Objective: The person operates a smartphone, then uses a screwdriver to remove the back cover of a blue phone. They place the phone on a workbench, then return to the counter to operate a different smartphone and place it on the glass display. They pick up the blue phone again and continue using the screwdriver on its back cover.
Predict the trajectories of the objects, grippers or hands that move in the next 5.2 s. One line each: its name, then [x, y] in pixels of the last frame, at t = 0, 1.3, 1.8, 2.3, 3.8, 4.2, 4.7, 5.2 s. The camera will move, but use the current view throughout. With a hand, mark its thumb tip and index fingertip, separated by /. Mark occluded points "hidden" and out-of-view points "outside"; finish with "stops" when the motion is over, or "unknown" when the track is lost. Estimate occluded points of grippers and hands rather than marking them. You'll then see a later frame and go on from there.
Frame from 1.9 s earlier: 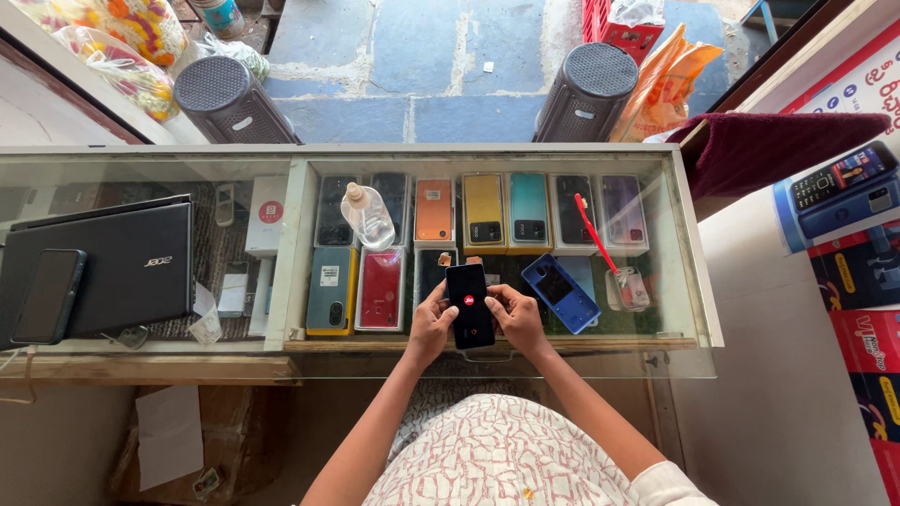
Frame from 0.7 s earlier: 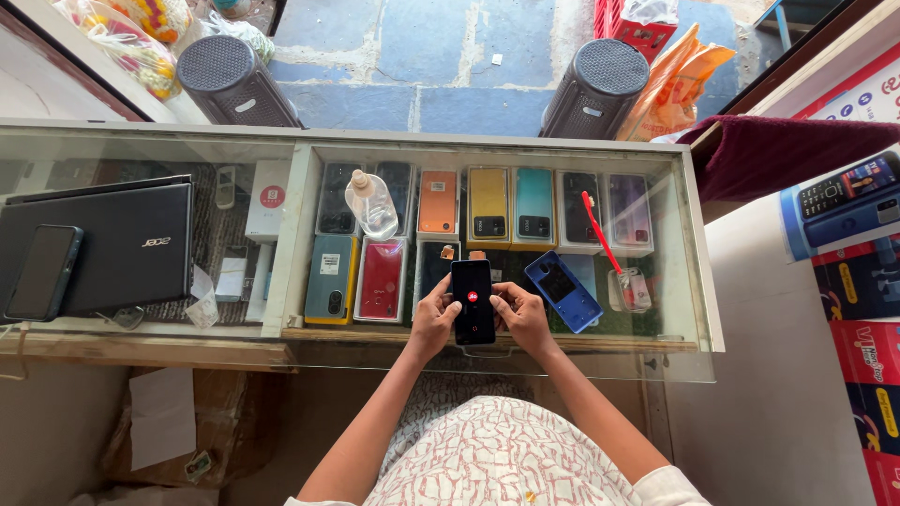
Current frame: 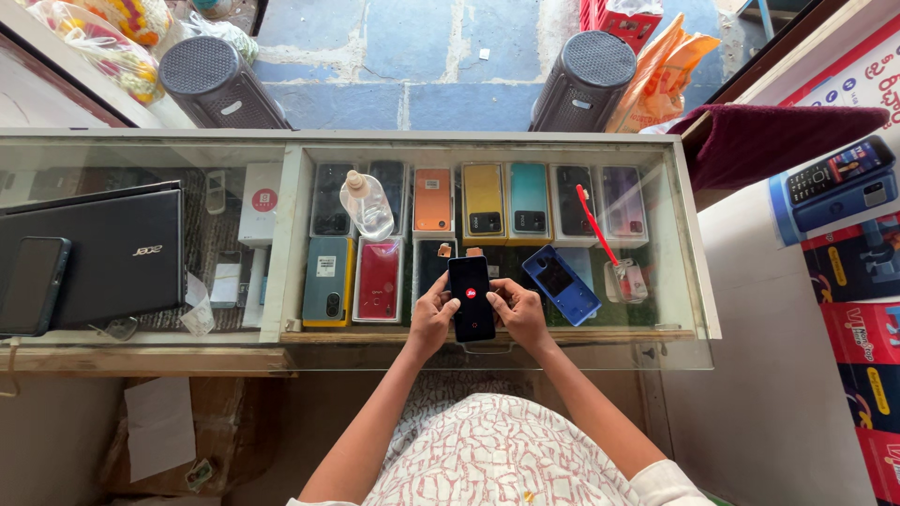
black touchscreen smartphone: [471, 299] [471, 297] [470, 290] [469, 290] [442, 287] [446, 287] [442, 285] [448, 290]
small copper and metal shield plate: [474, 253] [474, 253] [474, 253] [474, 253] [485, 253] [486, 252] [484, 267] [488, 265]
left hand: [456, 301]/[452, 268] [462, 302]/[454, 268] [454, 289]/[452, 261] [454, 295]/[449, 263] [424, 293]/[425, 259] [429, 290]/[430, 259] stops
right hand: [488, 294]/[485, 290] [487, 294]/[486, 288] [488, 286]/[486, 279] [495, 281]/[486, 277] [478, 257]/[482, 243] [473, 258]/[482, 229] [475, 268]/[491, 259] [492, 260]/[489, 246]

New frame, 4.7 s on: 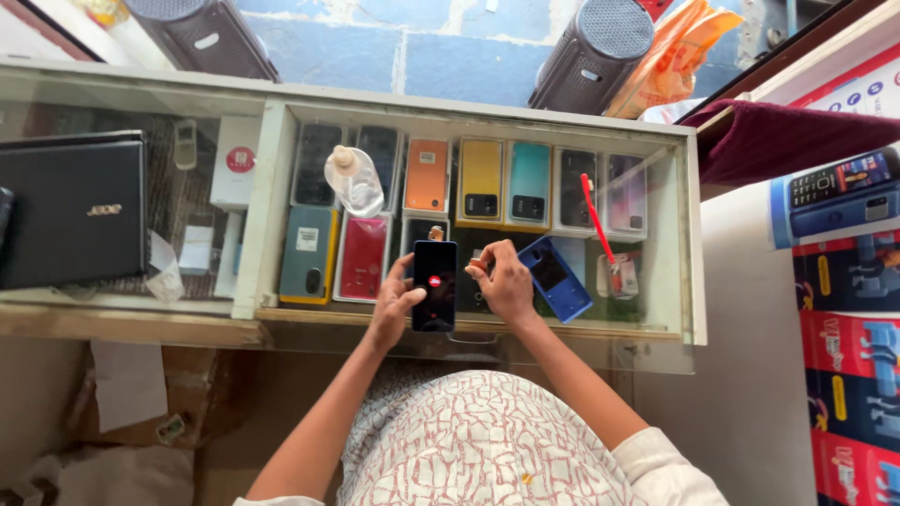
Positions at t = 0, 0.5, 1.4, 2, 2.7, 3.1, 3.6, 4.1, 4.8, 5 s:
right hand: [471, 270]/[488, 262] [490, 267]/[488, 254] [482, 281]/[482, 270] [484, 287]/[483, 277] [478, 280]/[480, 274] [477, 280]/[482, 274] [475, 282]/[481, 271] [487, 274]/[491, 270] [479, 265]/[486, 259] [477, 274]/[480, 266]

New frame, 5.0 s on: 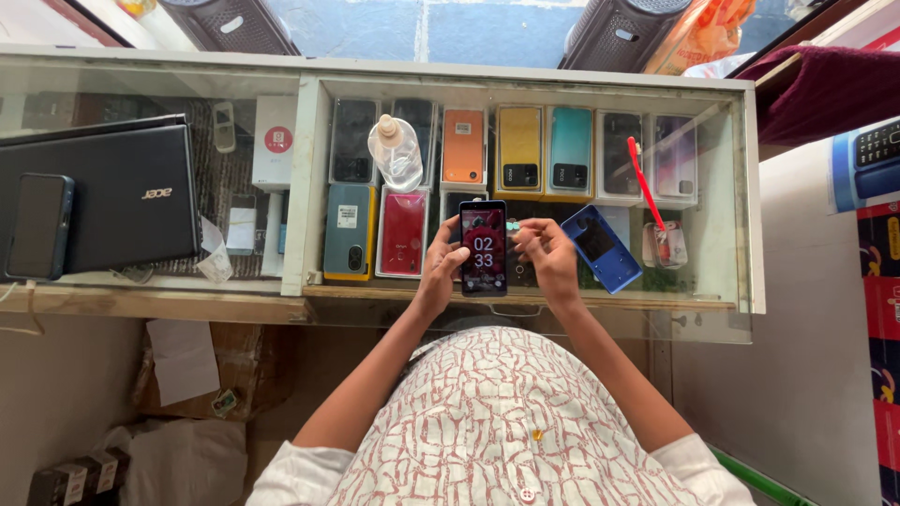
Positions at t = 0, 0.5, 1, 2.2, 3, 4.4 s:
black touchscreen smartphone: [484, 249] [503, 247] [512, 272] [500, 291] [498, 280] [513, 262]
left hand: [465, 249]/[464, 214] [483, 245]/[483, 209] [467, 209]/[478, 221] [507, 228]/[491, 245] [484, 215]/[481, 235] [518, 269]/[481, 200]
right hand: [515, 234]/[518, 227] [520, 227]/[508, 228] [515, 292]/[505, 252] [496, 299]/[494, 299] [539, 254]/[481, 276] [547, 255]/[503, 261]

